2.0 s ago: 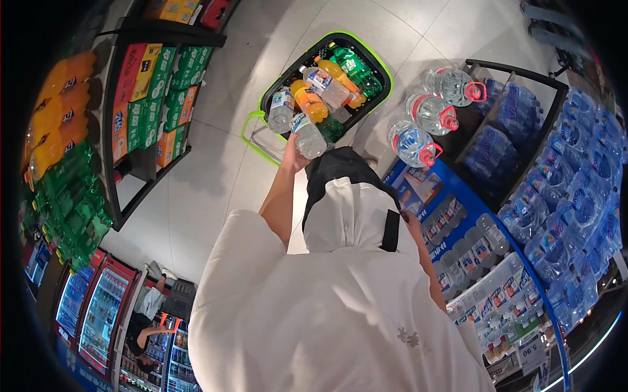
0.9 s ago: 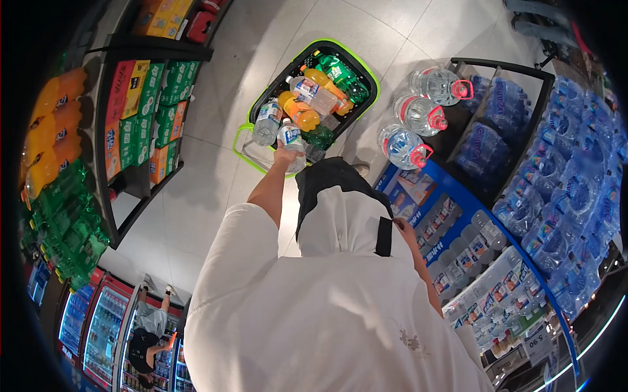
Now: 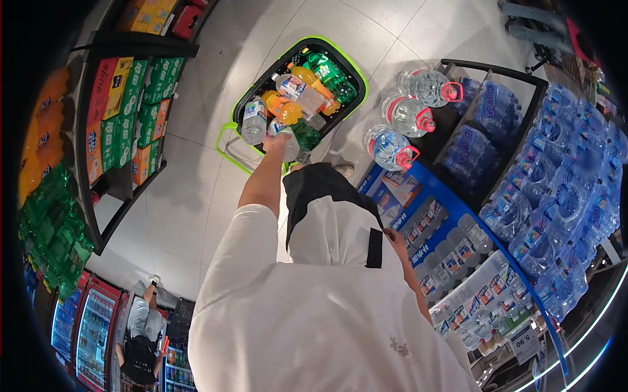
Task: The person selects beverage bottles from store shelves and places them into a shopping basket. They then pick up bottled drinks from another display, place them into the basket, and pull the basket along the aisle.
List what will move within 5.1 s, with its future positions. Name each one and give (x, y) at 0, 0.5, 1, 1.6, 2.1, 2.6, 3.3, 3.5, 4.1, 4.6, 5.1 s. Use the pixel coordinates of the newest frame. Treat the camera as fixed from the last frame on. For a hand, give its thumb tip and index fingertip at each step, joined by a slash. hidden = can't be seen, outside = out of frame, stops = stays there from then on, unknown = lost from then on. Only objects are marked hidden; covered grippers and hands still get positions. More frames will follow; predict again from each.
clear bottle with blue-green label: (284, 140) (286, 139) (284, 138) (301, 168) (406, 285) (414, 343) (390, 355) (393, 352) (407, 346) (409, 341) (410, 339)
left hand: (289, 137)/(273, 139) (296, 141)/(271, 136) (291, 139)/(274, 136) (289, 179)/(291, 171) (371, 296)/(380, 271) (343, 347)/(330, 343) (376, 319)/(371, 314) (376, 324)/(375, 315) (370, 318)/(371, 307) (382, 328)/(386, 319) (409, 354)/(422, 363)
right hand: (383, 234)/(383, 231) (381, 236)/(381, 232) (372, 234)/(371, 231) (367, 238)/(367, 233) (395, 291)/(402, 264) (406, 345)/(416, 339) (386, 350)/(392, 354) (389, 352)/(395, 353) (401, 346)/(409, 348) (403, 338)/(405, 339) (404, 336)/(406, 337)

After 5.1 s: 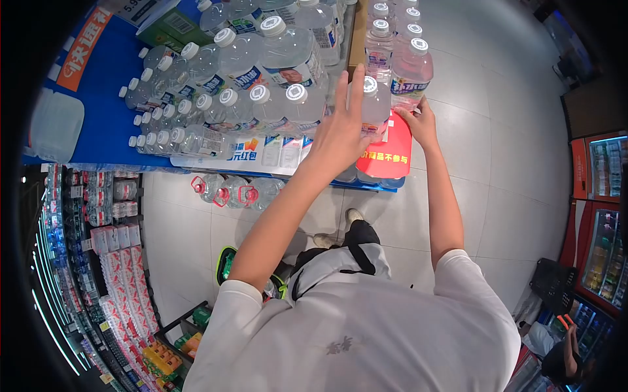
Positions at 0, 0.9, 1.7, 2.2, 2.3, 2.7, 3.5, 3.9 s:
black shopping basket with green handle: (228, 267) (228, 267) (228, 267) (228, 267) (228, 267) (228, 267) (254, 293) (255, 303)
clear bottle with blue-orange label: (372, 106) (376, 70) (362, 80) stops
left hand: (366, 130)/(359, 71) (370, 79)/(363, 31) (290, 289)/(279, 280) (307, 342)/(306, 341) (303, 343)/(302, 341) (317, 347)/(318, 345) (328, 352)/(332, 355) (322, 354)/(324, 361)
right hand: (399, 108)/(413, 90) (397, 109)/(416, 90) (400, 110)/(421, 99) (393, 259)/(399, 257) (349, 270)/(353, 269) (292, 293)/(293, 281) (304, 305)/(307, 303) (314, 317)/(318, 315)

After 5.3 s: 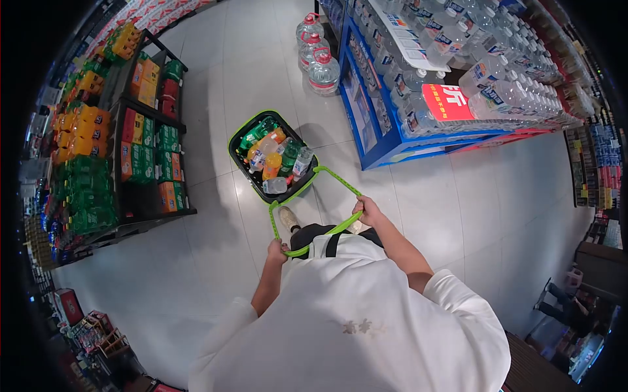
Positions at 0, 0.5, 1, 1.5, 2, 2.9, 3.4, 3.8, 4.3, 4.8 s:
black shopping basket with green handle: (273, 157) (302, 175) (317, 199) (328, 236) (335, 254) (323, 239) (316, 238) (320, 237) (323, 235) (321, 231)
left hand: (280, 238)/(279, 240) (313, 254)/(312, 255) (319, 285)/(319, 285) (313, 310)/(312, 310) (311, 327)/(311, 330) (288, 289)/(288, 289) (279, 280)/(279, 282) (290, 292)/(287, 296) (293, 289)/(288, 291) (279, 279)/(278, 281)
right hand: (357, 196)/(361, 201) (390, 203)/(395, 209) (396, 250)/(401, 259) (391, 301)/(393, 309) (381, 321)/(380, 321) (361, 297)/(362, 298) (348, 299)/(349, 299) (358, 300)/(360, 300) (359, 295)/(360, 296) (349, 288)/(348, 286)

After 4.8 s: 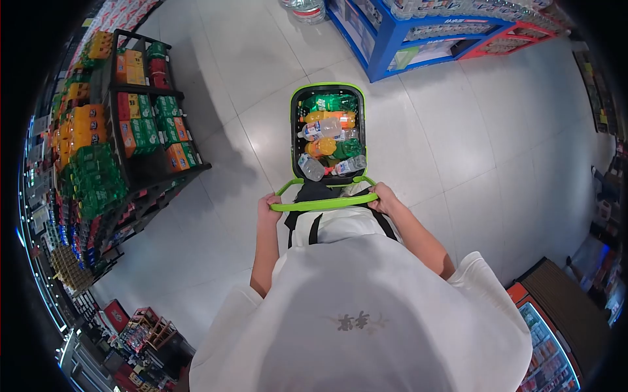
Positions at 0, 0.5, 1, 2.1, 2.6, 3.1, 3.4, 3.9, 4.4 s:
black shopping basket with green handle: (329, 133) (330, 137) (330, 142) (333, 132) (334, 132) (333, 137) (332, 141) (332, 142) (337, 144)
left hand: (272, 193)/(270, 195) (268, 172)/(267, 174) (280, 172)/(279, 172) (310, 204)/(308, 206) (299, 211)/(298, 215) (310, 215)/(314, 218) (313, 221)/(317, 217) (314, 217)/(320, 223) (306, 209)/(305, 209)
right hand: (370, 188)/(368, 186) (359, 183)/(359, 183) (366, 187)/(369, 189) (391, 200)/(390, 201) (383, 213)/(383, 215) (396, 208)/(397, 209) (398, 206)/(399, 207) (404, 206)/(404, 207) (399, 191)/(400, 192)

